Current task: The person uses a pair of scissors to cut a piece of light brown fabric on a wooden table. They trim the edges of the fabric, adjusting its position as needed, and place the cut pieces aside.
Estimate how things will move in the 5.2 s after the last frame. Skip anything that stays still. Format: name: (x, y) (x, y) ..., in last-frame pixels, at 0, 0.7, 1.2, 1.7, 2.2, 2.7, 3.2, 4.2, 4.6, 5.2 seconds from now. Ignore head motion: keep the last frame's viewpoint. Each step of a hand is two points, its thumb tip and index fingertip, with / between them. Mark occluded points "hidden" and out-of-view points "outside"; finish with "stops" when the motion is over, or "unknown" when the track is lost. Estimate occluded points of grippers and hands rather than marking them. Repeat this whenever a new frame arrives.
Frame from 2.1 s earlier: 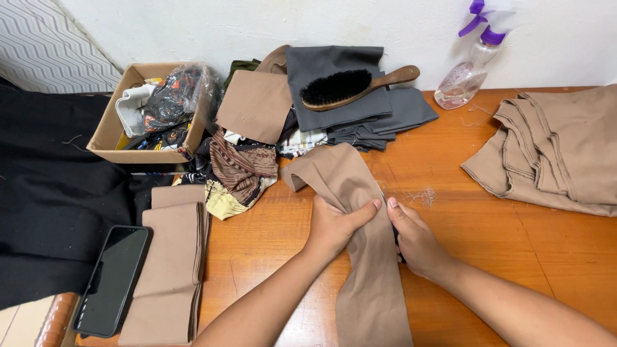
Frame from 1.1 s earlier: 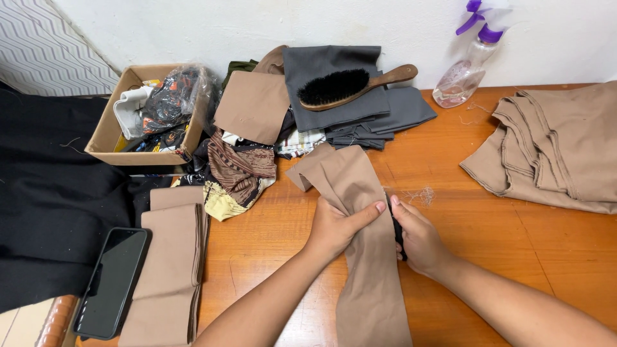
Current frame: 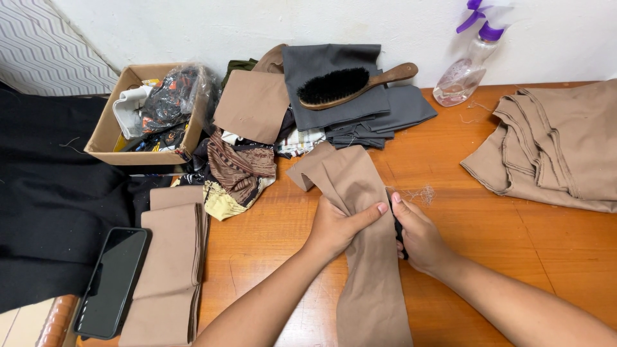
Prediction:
small black scissors: (398, 229) (397, 225) (399, 226) (400, 223) (400, 225) (399, 225) (399, 224) (402, 218) (410, 207) (414, 198)
left hand: (389, 211)/(374, 188) (373, 204)/(361, 189) (392, 209)/(379, 187) (395, 210)/(386, 188) (392, 207)/(383, 187) (393, 208)/(384, 186) (391, 207)/(382, 184) (407, 225)/(398, 197) (392, 204)/(393, 176) (389, 216)/(378, 178)
right hand: (393, 192)/(378, 223) (396, 190)/(387, 224) (396, 193)/(383, 223) (401, 190)/(391, 222) (398, 185)/(384, 219) (396, 179)/(373, 209) (397, 178)/(366, 205) (402, 186)/(394, 219) (419, 176)/(393, 199) (393, 188)/(388, 190)

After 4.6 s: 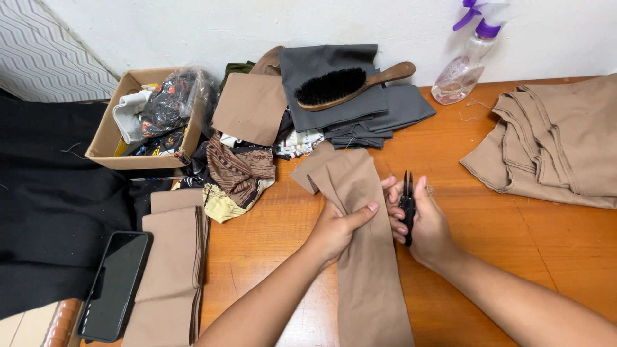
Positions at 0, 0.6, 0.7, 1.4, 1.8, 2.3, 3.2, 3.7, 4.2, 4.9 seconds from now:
light brown fabric strip: (369, 246) (370, 248) (371, 247) (369, 256) (373, 269) (349, 285) (356, 262) (369, 261) stops
small black scissors: (408, 207) (412, 198) (416, 197) (456, 174) (475, 171) (587, 154) (425, 193) (467, 162) (531, 134) (448, 167)
left hand: (389, 205)/(390, 177) (387, 216)/(376, 178) (385, 216)/(374, 179) (389, 236)/(400, 199) (368, 266)/(389, 246) (353, 271)/(405, 222) (380, 228)/(387, 193) (380, 233)/(403, 198) (368, 231)/(390, 185) (372, 241)/(405, 199)
right hand: (417, 176)/(391, 199) (391, 188)/(386, 190) (395, 184)/(390, 187) (450, 153)/(443, 157) (494, 141)/(484, 146) (593, 143)/(606, 137) (399, 200)/(400, 180) (439, 151)/(443, 151) (506, 131)/(525, 99) (427, 164)/(424, 159)

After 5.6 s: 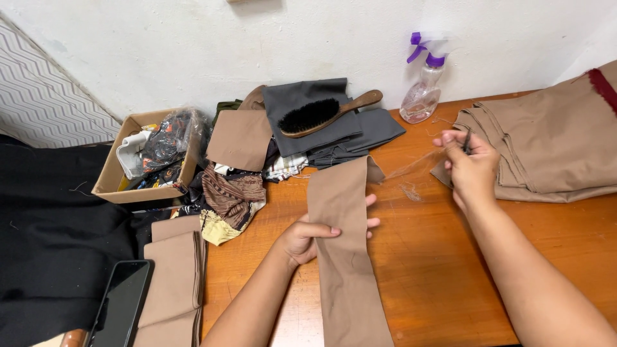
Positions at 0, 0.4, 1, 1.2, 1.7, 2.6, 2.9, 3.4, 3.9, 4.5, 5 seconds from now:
light brown fabric strip: (343, 258) (342, 260) (344, 259) (345, 259) (344, 262) outside outside (323, 330) (318, 326) outside outside
small black scissors: (467, 147) (514, 140) (421, 179) (420, 178) (418, 174) outside outside outside outside outside outside
left hand: (341, 236)/(361, 190) (327, 201)/(346, 179) (347, 225)/(347, 184) (351, 225)/(349, 187) (342, 216)/(352, 192) outside outside (301, 307)/(296, 285) outside outside outside
right hand: (446, 133)/(445, 133) (501, 128)/(508, 104) (433, 184)/(407, 172) (428, 177)/(404, 165) (420, 174)/(410, 156) outside outside outside outside outside outside

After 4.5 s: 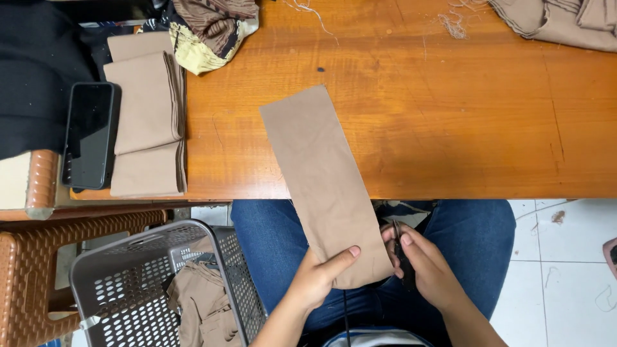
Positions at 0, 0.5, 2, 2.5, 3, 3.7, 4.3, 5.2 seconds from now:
light brown fabric strip: (325, 188) (330, 195) (334, 196) (335, 196) (335, 196) (336, 197) (335, 197) (339, 201)
small black scissors: (403, 255) (401, 265) (394, 264) (394, 262) (393, 260) (394, 262) (390, 249) (394, 259)
left hand: (355, 251)/(349, 221) (361, 254)/(354, 227) (367, 259)/(363, 236) (367, 259)/(360, 234) (366, 258)/(361, 234) (367, 261)/(363, 238) (367, 260)/(362, 235) (372, 265)/(366, 240)
right hand: (402, 234)/(379, 241) (400, 240)/(368, 237) (394, 237)/(361, 235) stops

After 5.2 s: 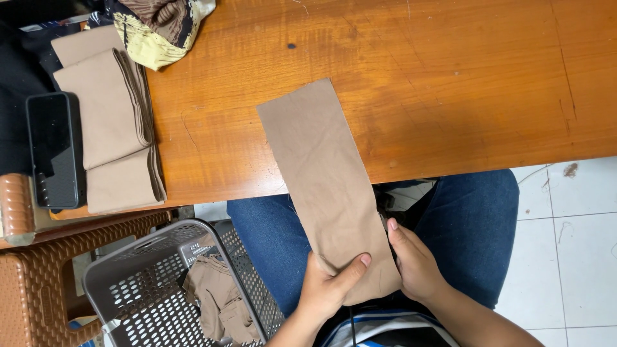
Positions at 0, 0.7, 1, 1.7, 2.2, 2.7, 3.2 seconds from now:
small black scissors: (391, 246) (392, 247) (391, 246) (386, 225) (392, 240) (392, 240) (387, 222)

